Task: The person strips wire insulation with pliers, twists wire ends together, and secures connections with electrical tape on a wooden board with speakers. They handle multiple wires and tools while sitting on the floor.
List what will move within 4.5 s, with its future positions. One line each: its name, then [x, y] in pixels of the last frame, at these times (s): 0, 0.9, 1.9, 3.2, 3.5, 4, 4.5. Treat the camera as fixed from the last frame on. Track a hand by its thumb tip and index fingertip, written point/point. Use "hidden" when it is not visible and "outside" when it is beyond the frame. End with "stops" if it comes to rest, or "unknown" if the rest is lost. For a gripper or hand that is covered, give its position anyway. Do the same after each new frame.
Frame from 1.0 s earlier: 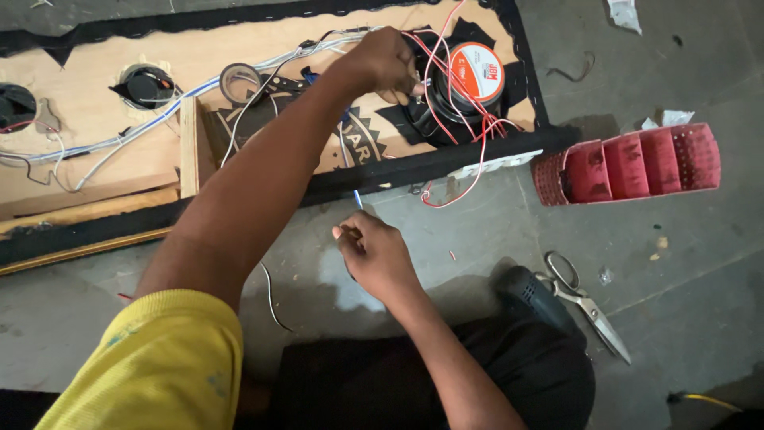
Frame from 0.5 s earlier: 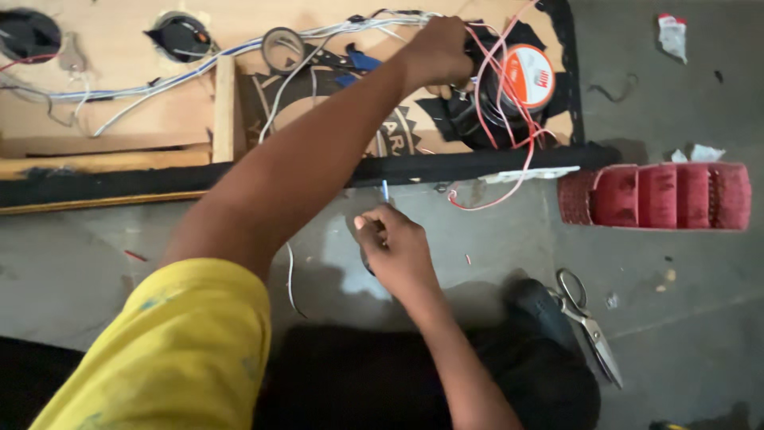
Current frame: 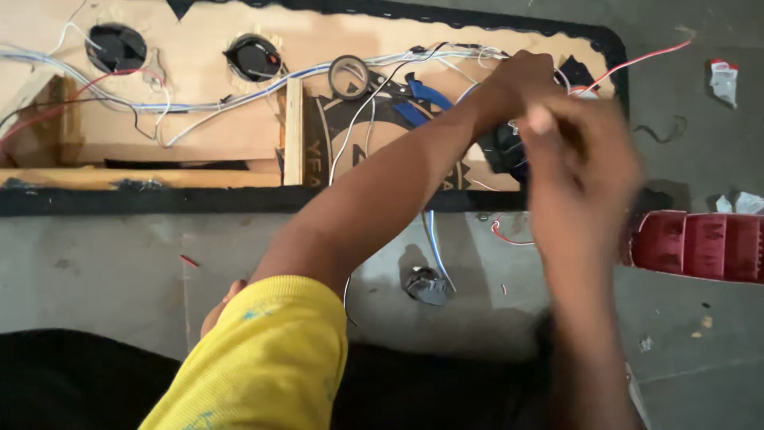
blue-handled pliers: [411, 100] [372, 127] hidden [512, 142] [519, 139] [517, 137] [526, 140]
red and white wire: [583, 90] [541, 95] [552, 109] [566, 108] [569, 113] [565, 110] [572, 113]
left hand: [560, 107]/[542, 99] [536, 110]/[530, 103] [516, 67]/[517, 71] [533, 87]/[529, 93] [537, 89]/[530, 91] [537, 92]/[539, 92] [537, 98]/[535, 99]
right hand: [526, 133]/[532, 125] [360, 116]/[413, 117] outside [510, 117]/[502, 118] [512, 143]/[505, 140] [509, 143]/[503, 142] [512, 142]/[504, 148]

